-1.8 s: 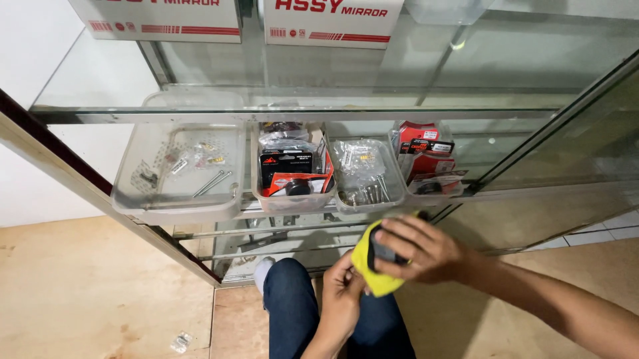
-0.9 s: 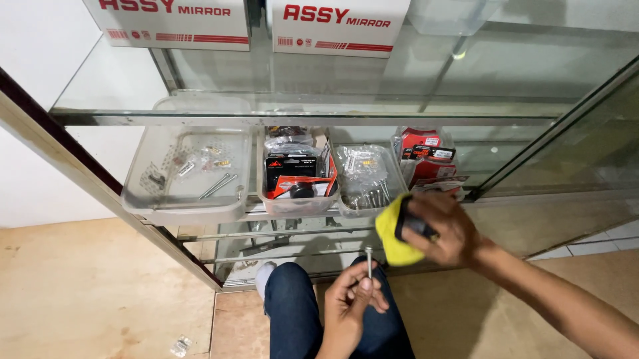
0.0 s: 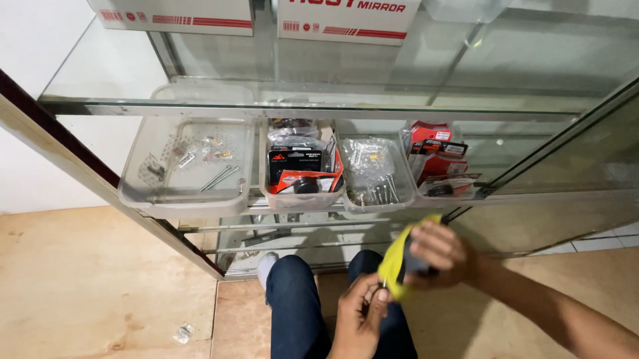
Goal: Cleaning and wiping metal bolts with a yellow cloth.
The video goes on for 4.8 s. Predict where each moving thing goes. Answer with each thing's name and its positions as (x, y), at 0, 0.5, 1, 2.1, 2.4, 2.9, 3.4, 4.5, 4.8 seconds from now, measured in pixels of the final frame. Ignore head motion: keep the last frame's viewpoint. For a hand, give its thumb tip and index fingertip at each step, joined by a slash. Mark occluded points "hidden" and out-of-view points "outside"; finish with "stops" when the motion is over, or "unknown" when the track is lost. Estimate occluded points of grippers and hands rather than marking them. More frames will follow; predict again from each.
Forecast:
yellow and grey cloth: (401, 257) (405, 257) (401, 276) (376, 241) (367, 283) (363, 284) (369, 289) (356, 275) (377, 209)
long silver bolt: (384, 285) (389, 284) (339, 287) (368, 291) (362, 285) (351, 277) (342, 269) (349, 240) (349, 252)
left hand: (384, 290)/(389, 279) (387, 293)/(392, 295) (354, 281)/(349, 280) (349, 311)/(364, 289) (347, 286)/(350, 266) (342, 286)/(350, 266) (337, 281)/(346, 267) (339, 268)/(341, 246) (344, 268)/(355, 255)
right hand: (406, 279)/(414, 256) (410, 273)/(410, 265) (397, 296)/(408, 269) (377, 253)/(381, 234) (359, 284)/(370, 276) (359, 285)/(366, 283) (375, 286)/(381, 268) (355, 281)/(358, 277) (370, 215)/(381, 202)

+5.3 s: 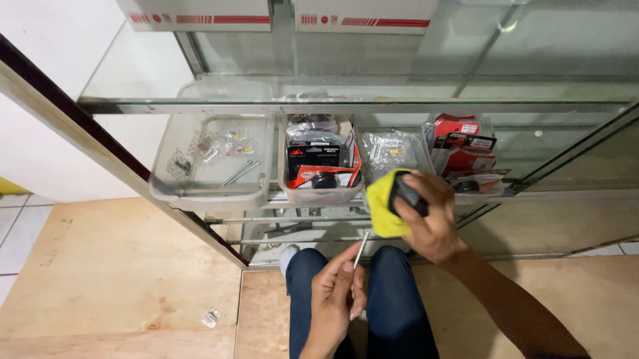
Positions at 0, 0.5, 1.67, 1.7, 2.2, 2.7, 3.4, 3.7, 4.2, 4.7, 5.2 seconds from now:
yellow and grey cloth: (391, 203) (357, 280) (329, 273) (329, 273) (333, 259) (335, 263) (335, 262) (337, 270) (373, 279) (401, 261) (391, 277)
long silver bolt: (360, 251) (395, 221) hidden hidden hidden hidden hidden hidden hidden hidden hidden
long silver bolt: (238, 173) (238, 173) (238, 173) (238, 173) (238, 173) (238, 173) (228, 172) (222, 160) (289, 236) (337, 236) (382, 236)
left hand: (350, 265)/(363, 245) (370, 224)/(374, 211) (391, 179)/(400, 180) (391, 179)/(401, 179) (375, 266)/(387, 258) (241, 195)/(229, 172) (213, 178)/(213, 175) (203, 168)/(204, 172) (291, 254)/(294, 243) (390, 268)/(400, 265) (385, 263)/(392, 254)
right hand: (389, 216)/(394, 200) (355, 276)/(350, 255) (341, 284)/(333, 265) (341, 284)/(333, 265) (337, 277)/(336, 259) (339, 274)/(335, 258) (339, 271)/(335, 255) (337, 275)/(335, 258) (376, 284)/(371, 265) (413, 263)/(403, 257) (420, 274)/(393, 278)

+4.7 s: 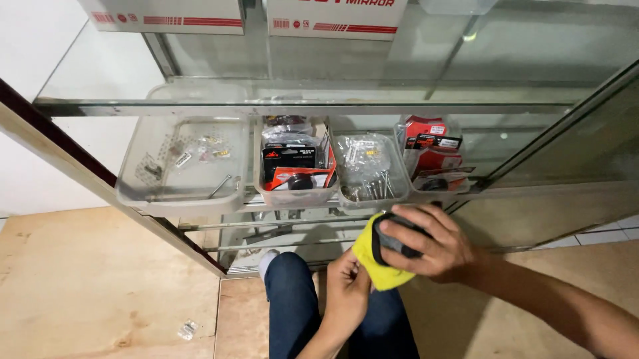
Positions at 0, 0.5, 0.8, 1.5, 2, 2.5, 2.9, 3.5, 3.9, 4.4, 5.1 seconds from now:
yellow and grey cloth: (383, 251) (374, 267) (394, 198) (396, 187) (382, 251) (377, 297) (402, 200) (404, 197) (395, 272) (406, 236) (401, 227)
long silver bolt: (321, 227) (364, 226) (377, 250) (372, 253) (373, 253) (374, 252) (375, 258) (377, 257) (383, 240) (360, 250) (353, 250)
left hand: (373, 260)/(382, 257) (368, 254)/(374, 245) (372, 265)/(384, 266) (370, 267)/(385, 266) (365, 268)/(380, 268) (369, 266)/(371, 264) (372, 268)/(381, 275) (377, 272)/(381, 253) (376, 277)/(380, 254) (366, 273)/(365, 247) (363, 271)/(356, 240)
right hand: (394, 253)/(384, 247) (401, 263)/(376, 267) (420, 212)/(388, 211) (404, 199)/(391, 191) (390, 248)/(378, 257) (385, 304)/(375, 308) (409, 215)/(407, 194) (414, 214)/(407, 201) (398, 278)/(391, 282) (405, 258)/(404, 231) (412, 223)/(419, 199)

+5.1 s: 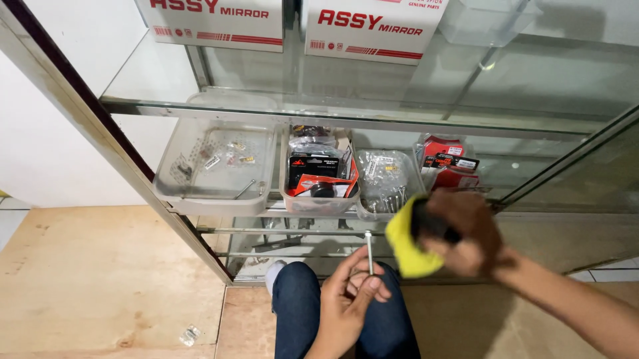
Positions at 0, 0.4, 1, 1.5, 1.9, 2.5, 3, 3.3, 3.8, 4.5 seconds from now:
yellow and grey cloth: (414, 237) (419, 222) (414, 236) (408, 255) (410, 253) (390, 285) (390, 262) (403, 227) (392, 268) (393, 275)
long silver bolt: (369, 253) (400, 279) (396, 273) (387, 262) (379, 252) (381, 247) (377, 259) (373, 267) hidden hidden
left hand: (376, 276)/(371, 247) (395, 301)/(400, 277) (396, 291)/(399, 279) (391, 286)/(396, 268) (385, 277)/(383, 251) (378, 280)/(379, 267) (370, 274)/(378, 272) (367, 281)/(377, 274) (382, 289)/(384, 281) (382, 282)/(386, 276)
right hand: (426, 234)/(433, 211) (419, 235)/(429, 202) (421, 241)/(409, 244) (414, 260)/(400, 267) (418, 251)/(414, 243) (394, 288)/(387, 299) (397, 262)/(394, 260) (419, 238)/(400, 228) (398, 272)/(391, 277) (390, 287)/(384, 283)

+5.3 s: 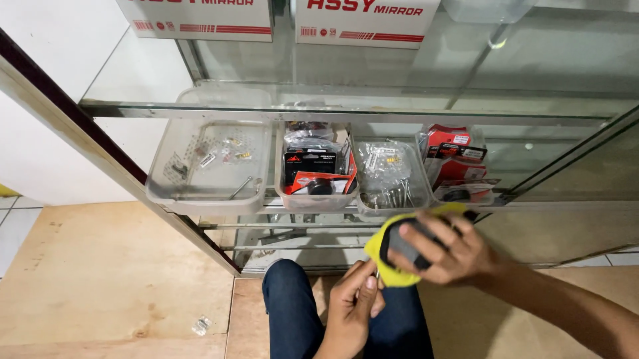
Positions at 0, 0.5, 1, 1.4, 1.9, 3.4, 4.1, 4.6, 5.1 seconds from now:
yellow and grey cloth: (399, 249) (395, 281) (401, 271) (402, 226) (400, 280) (361, 281) (361, 284) (351, 279) (355, 280)
long silver bolt: (377, 273) (373, 265) (369, 257) (374, 267) hidden hidden hidden hidden hidden
long silver bolt: (242, 187) (242, 187) (242, 187) (242, 187) (242, 187) (242, 187) (242, 187) (242, 187) (246, 204)
left hand: (375, 279)/(382, 270) (379, 281)/(386, 263) (373, 281)/(370, 253) (370, 283)/(380, 262) (375, 293)/(385, 272) (409, 191)/(398, 183) (426, 202)/(418, 174) (229, 177)/(222, 171) (221, 187)/(222, 182)
right hand: (400, 253)/(388, 253) (392, 293)/(384, 288) (405, 265)/(400, 269) (411, 233)/(405, 220) (392, 294)/(398, 274) (365, 292)/(365, 270) (355, 286)/(359, 266) (352, 286)/(353, 271) (354, 285)/(354, 272)

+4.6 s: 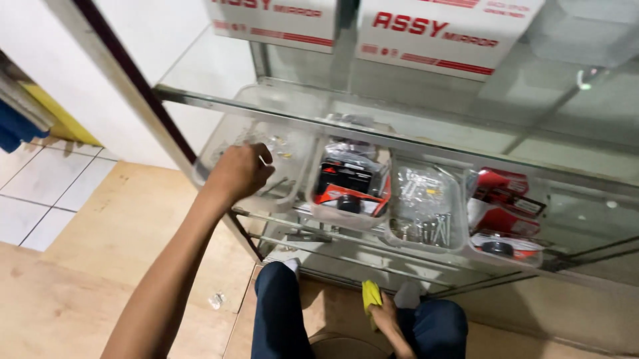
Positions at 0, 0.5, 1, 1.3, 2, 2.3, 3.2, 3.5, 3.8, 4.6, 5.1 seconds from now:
yellow and grey cloth: (371, 297) (375, 299) (378, 304) (417, 313) (440, 302) (425, 288) (433, 309) (413, 336) (453, 263) (419, 332) (466, 265)
long silver bolt: (274, 186) (279, 201) (284, 216) (372, 264) (397, 291) (404, 308) (396, 300) (401, 307) (407, 316) (408, 290) (399, 291)
left hand: (275, 170)/(270, 163) (267, 177)/(269, 172) (278, 235)/(283, 243) (367, 284)/(372, 279) (392, 312)/(402, 316) (400, 326)/(407, 333) (394, 312)/(397, 315) (402, 338)/(408, 322) (402, 325)/(412, 325) (407, 322)/(417, 313) (398, 310)/(411, 298)
right hand: (370, 305)/(375, 289) (373, 304)/(376, 291) (376, 308)/(379, 286) (407, 343)/(413, 316) (441, 303)/(453, 278) (440, 288)/(427, 281) (449, 302)/(458, 279) (412, 354)/(402, 351) (473, 280)/(452, 260) (436, 330)/(430, 314) (457, 278)/(460, 259)

